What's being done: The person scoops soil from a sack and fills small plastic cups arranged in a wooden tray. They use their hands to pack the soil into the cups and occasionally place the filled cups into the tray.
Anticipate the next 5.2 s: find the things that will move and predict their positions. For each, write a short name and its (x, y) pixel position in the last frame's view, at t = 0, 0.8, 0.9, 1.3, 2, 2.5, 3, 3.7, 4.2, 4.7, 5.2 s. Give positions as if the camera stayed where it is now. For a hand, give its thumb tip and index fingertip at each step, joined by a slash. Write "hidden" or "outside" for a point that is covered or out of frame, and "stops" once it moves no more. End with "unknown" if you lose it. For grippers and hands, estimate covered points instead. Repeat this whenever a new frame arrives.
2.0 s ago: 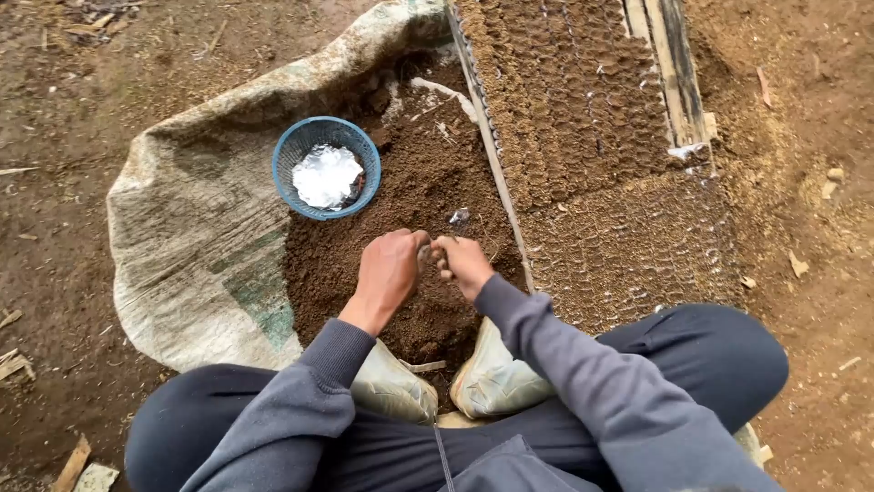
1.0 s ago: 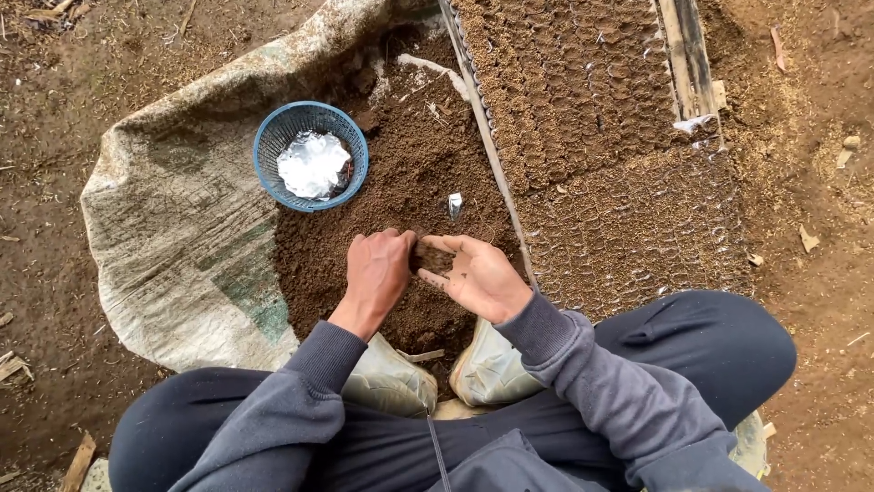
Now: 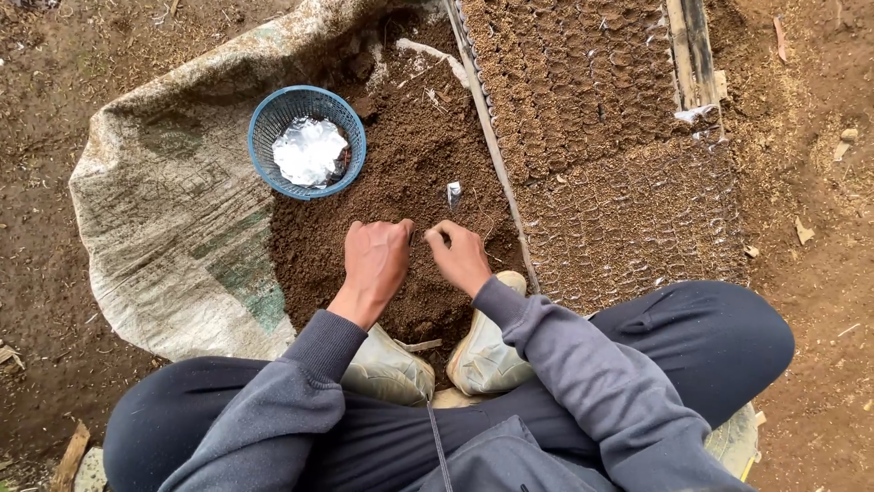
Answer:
right hand: (429, 232)/(426, 240) (439, 251)/(441, 225) (468, 239)/(469, 213) (408, 276)/(419, 237) (441, 224)/(429, 221) (441, 217)/(418, 218) (422, 238)/(420, 216) (417, 239)/(419, 241) (404, 294)/(453, 255) (426, 274)/(417, 257) (430, 235)/(420, 228)

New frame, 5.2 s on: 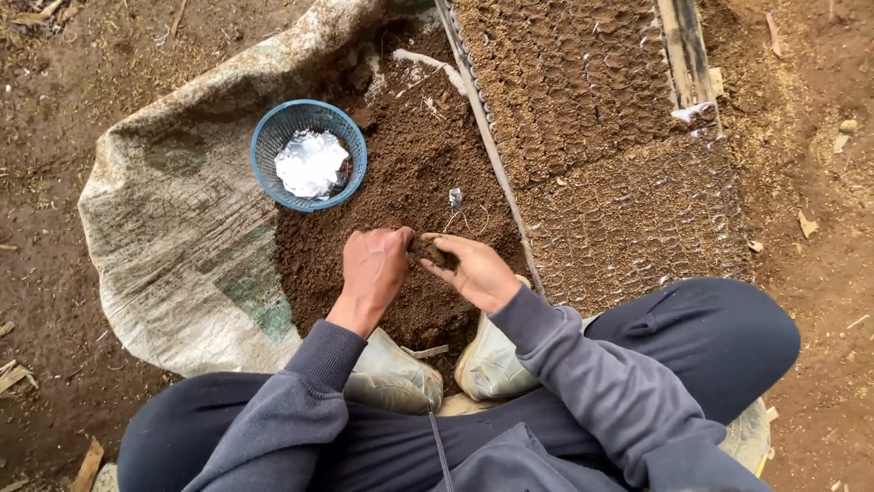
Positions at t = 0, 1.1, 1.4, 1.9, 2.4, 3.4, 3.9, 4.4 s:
small clear plastic seedling cup: (412, 247) (419, 247) (423, 236) (425, 253) (431, 248) (304, 228) (357, 231) (413, 237)
left hand: (401, 228)/(401, 261) (409, 239)/(421, 255) (418, 247)/(416, 231) (394, 228)/(443, 238) (404, 225)/(449, 238) (260, 223)/(318, 208) (319, 219)/(368, 231) (386, 219)/(420, 236)
right hand: (435, 241)/(424, 234) (422, 251)/(427, 246) (435, 237)/(441, 235) (440, 243)/(438, 236) (432, 264)/(436, 261) (355, 271)/(352, 240) (406, 236)/(408, 244) (462, 213)/(454, 212)

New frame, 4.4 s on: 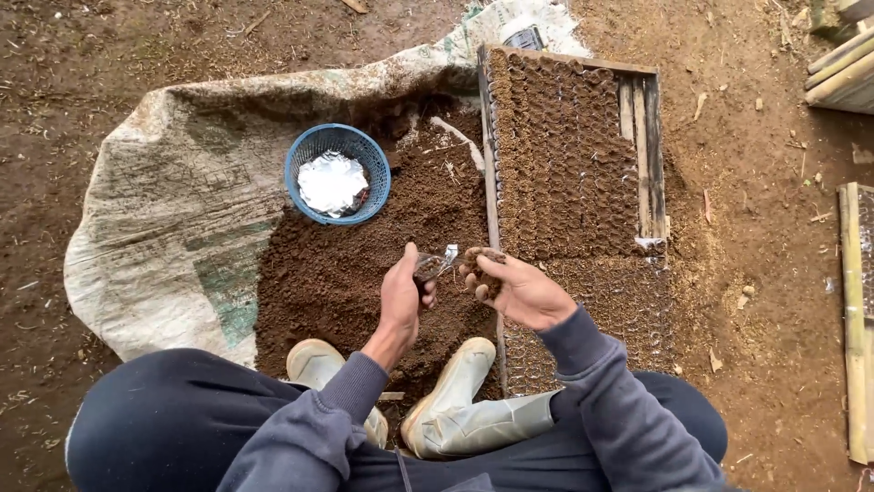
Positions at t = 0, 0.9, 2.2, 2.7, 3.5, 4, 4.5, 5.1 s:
small clear plastic seedling cup: (427, 268) (438, 282) (444, 289) (447, 291) stops
left hand: (409, 244)/(433, 269) (425, 259)/(445, 285) (431, 262)/(440, 291) (438, 264)/(443, 292) (438, 266)/(453, 289) (437, 265)/(451, 290) (436, 264)/(451, 290) (443, 261)/(458, 290)
right hand: (480, 257)/(469, 256) (460, 280)/(448, 283) (474, 289)/(465, 293) (475, 293)/(464, 283) (474, 293)/(461, 281) (484, 291)/(463, 287) (473, 291)/(460, 284) (457, 297)/(453, 277)

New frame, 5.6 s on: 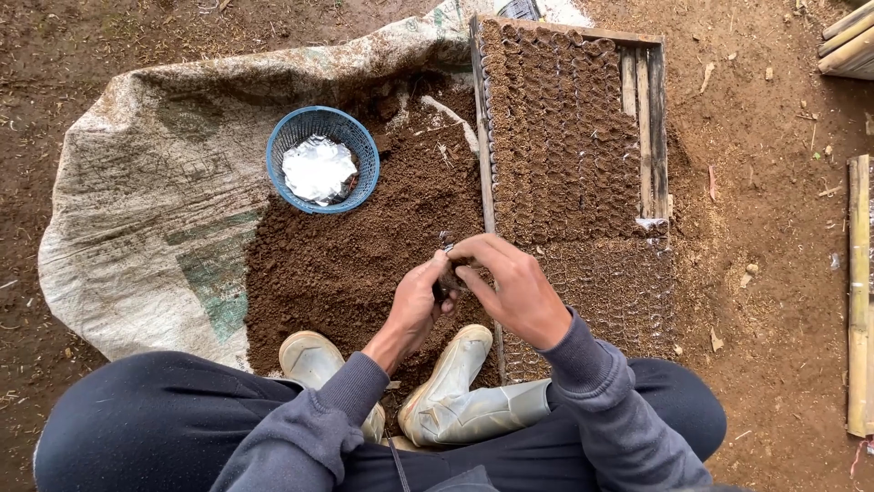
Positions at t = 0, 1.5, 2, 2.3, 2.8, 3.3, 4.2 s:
small clear plastic seedling cup: (447, 280) (453, 248) (450, 248) (449, 249) (438, 244) (449, 253) (458, 252)
left hand: (443, 251)/(459, 269) (462, 259)/(461, 235) (460, 258)/(464, 237) (461, 261)/(462, 240) (455, 253)/(452, 233) (460, 261)/(460, 239) (456, 257)/(464, 234)
right hand: (459, 267)/(449, 258) (459, 280)/(461, 258) (470, 256)/(473, 257) (492, 243)/(489, 252) (502, 245)/(503, 242) (471, 264)/(474, 263) (473, 266)/(477, 239)

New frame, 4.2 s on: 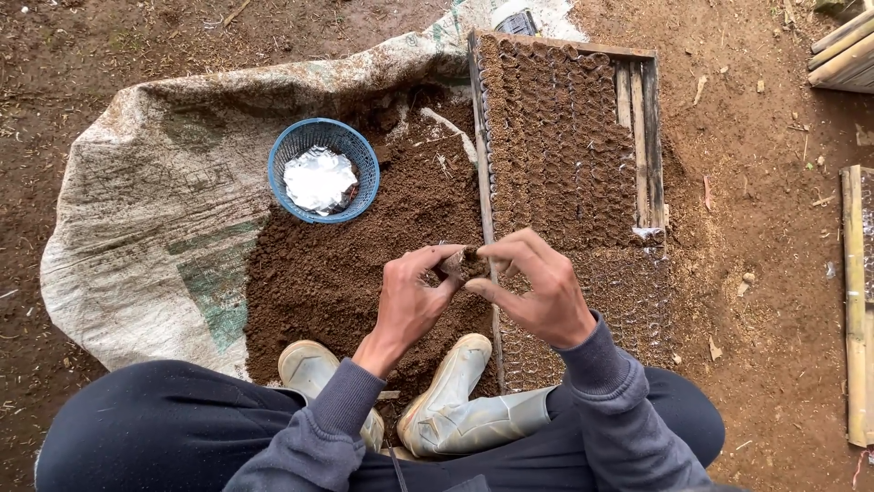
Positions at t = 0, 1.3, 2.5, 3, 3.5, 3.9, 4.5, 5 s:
small clear plastic seedling cup: (459, 267) (457, 262) (441, 251) (442, 254) (459, 279) stops
left hand: (457, 271)/(465, 249) (463, 274)/(463, 259) (460, 261)/(445, 240) (463, 268)/(451, 238) (468, 292)/(467, 266) (464, 292)/(466, 264) (466, 292)/(464, 266) (474, 285)/(469, 274)
right hand: (474, 281)/(478, 254) (476, 278)/(473, 263) (398, 276)/(393, 266) (415, 279)/(419, 274) (490, 276)/(477, 264) (487, 279)/(470, 270) (449, 295)/(453, 243) (451, 286)/(450, 251)

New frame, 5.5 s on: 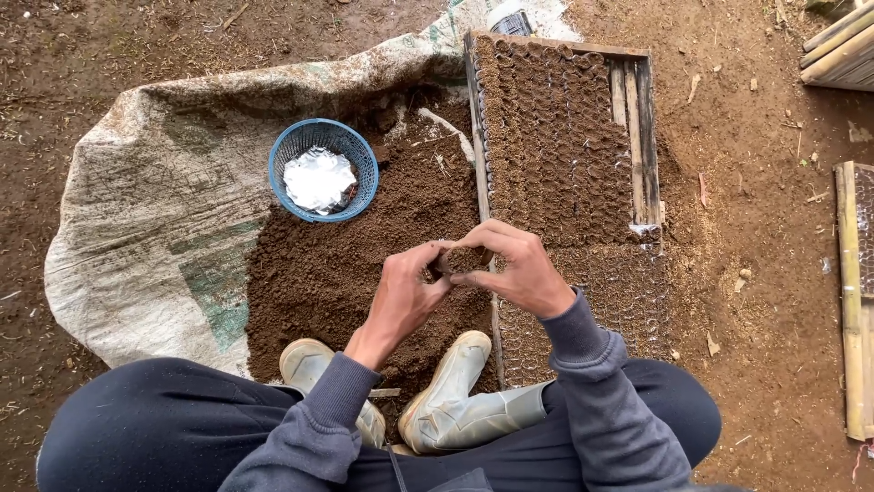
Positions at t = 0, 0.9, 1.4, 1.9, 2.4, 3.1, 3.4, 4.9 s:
small clear plastic seedling cup: (460, 261) (454, 254) (457, 259) (457, 260) (463, 258) (504, 275) (515, 295) (645, 110)
left hand: (460, 273)/(457, 263) (453, 262)/(458, 238) (463, 273)/(456, 245) (455, 268)/(457, 248) (460, 271)/(461, 250) (509, 292)/(506, 273) (512, 306)/(510, 285) unknown
right hand: (452, 278)/(454, 247) (460, 261)/(457, 252) (449, 269)/(451, 242) (453, 263)/(453, 242) (459, 274)/(460, 242) (528, 282)/(519, 246) (533, 297)/(508, 263) (641, 102)/(636, 99)

